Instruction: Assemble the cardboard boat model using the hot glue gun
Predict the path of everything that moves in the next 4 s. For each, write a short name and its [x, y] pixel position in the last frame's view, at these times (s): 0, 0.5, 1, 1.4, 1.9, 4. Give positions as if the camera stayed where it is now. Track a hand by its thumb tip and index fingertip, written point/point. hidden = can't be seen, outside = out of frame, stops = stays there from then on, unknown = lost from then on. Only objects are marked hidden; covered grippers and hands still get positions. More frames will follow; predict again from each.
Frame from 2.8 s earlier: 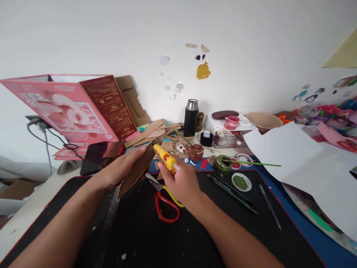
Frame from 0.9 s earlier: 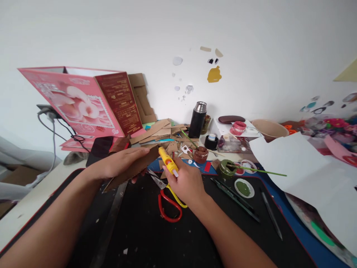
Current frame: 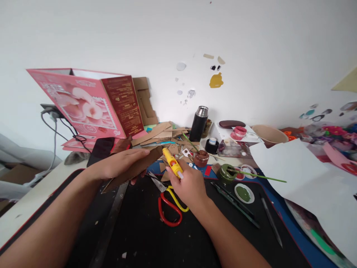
yellow hot glue gun: [172, 162] [174, 161] [175, 161] [173, 162] [170, 163] [166, 168]
left hand: [151, 152]/[149, 166] [150, 151]/[149, 166] [151, 151]/[150, 166] [151, 151]/[149, 167] [153, 150]/[150, 167] [153, 154]/[155, 162]
right hand: [169, 167]/[173, 168] [170, 166]/[174, 168] [171, 165]/[175, 168] [169, 167]/[174, 168] [167, 168]/[171, 167] [164, 174]/[168, 171]

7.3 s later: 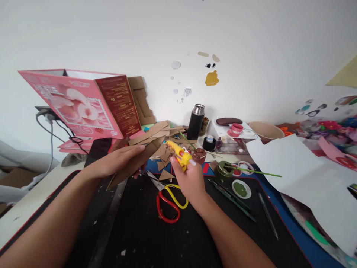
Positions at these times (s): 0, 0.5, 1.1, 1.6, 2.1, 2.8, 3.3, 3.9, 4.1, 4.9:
brown cardboard boat model: [136, 162] [161, 170] [160, 184] [151, 161] [143, 156] [151, 161] [149, 162] [146, 164] [146, 164] [152, 161]
yellow hot glue gun: [180, 153] [192, 150] [190, 152] [188, 152] [181, 155] [172, 161] [173, 161] [169, 164] [169, 164] [172, 161]
left hand: [148, 147]/[147, 162] [168, 156]/[171, 168] [172, 160]/[172, 159] [160, 150]/[160, 153] [149, 141]/[149, 139] [154, 149]/[149, 136] [147, 141]/[146, 130] [149, 144]/[143, 133] [149, 145]/[144, 133] [134, 131]/[148, 128]
right hand: [173, 157]/[175, 167] [185, 147]/[182, 160] [178, 150]/[180, 166] [181, 149]/[178, 162] [171, 157]/[169, 172] [166, 164]/[159, 171] [164, 163]/[162, 170] [159, 167]/[157, 174] [159, 167]/[158, 173] [166, 161]/[154, 174]

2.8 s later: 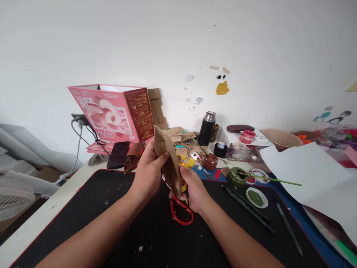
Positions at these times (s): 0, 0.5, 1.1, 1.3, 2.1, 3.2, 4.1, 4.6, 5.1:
brown cardboard boat model: [168, 161] [167, 162] [164, 164] [164, 164] [170, 161] [156, 152] [177, 166] [167, 168] [170, 165]
yellow hot glue gun: [187, 162] [187, 163] [183, 165] [183, 165] [186, 162] [184, 164] [199, 155] [205, 153] [204, 152]
left hand: [172, 150]/[167, 138] [167, 142]/[165, 134] [168, 145]/[162, 136] [168, 146]/[163, 136] [158, 133]/[168, 131] [152, 128]/[159, 128] [184, 169]/[185, 136] [161, 142]/[157, 147] [177, 176]/[183, 154]
right hand: [182, 164]/[174, 172] [180, 163]/[176, 172] [175, 167]/[172, 175] [175, 167]/[172, 174] [182, 161]/[170, 174] [178, 163]/[173, 174] [187, 156]/[187, 162] [192, 154]/[192, 158] [191, 156]/[190, 159]

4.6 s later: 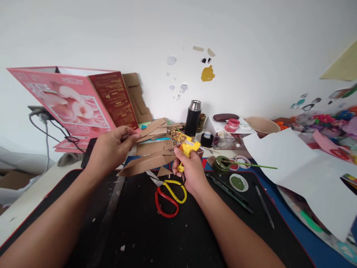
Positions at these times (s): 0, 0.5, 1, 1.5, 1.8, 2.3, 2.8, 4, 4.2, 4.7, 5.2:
brown cardboard boat model: [147, 164] [150, 161] [148, 151] [139, 140] [141, 140] stops
yellow hot glue gun: [188, 145] [187, 144] [187, 144] [175, 151] [177, 151] [174, 152] [172, 154] [174, 152] stops
left hand: [140, 136]/[135, 142] [158, 172]/[166, 147] [157, 154]/[154, 148] [147, 142]/[141, 138] [148, 143]/[144, 136] stops
right hand: [174, 147]/[175, 151] [172, 149]/[173, 152] [180, 143]/[175, 152] [165, 154]/[166, 169] [167, 153]/[167, 169] [164, 156]/[165, 172] [163, 158]/[165, 176] [164, 156]/[167, 174] [164, 156]/[167, 174] stops

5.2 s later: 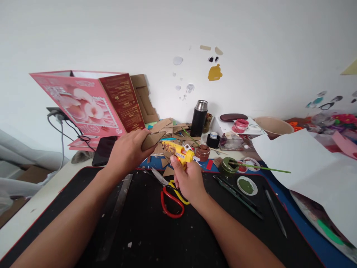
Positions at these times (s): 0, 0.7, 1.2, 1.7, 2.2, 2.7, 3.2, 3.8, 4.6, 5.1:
right hand: [171, 156]/[175, 176] [171, 156]/[175, 176] [171, 156]/[174, 175] [173, 154]/[175, 170] [173, 154]/[175, 171] [174, 153]/[176, 171] [175, 153]/[176, 171] [175, 152]/[177, 169] stops

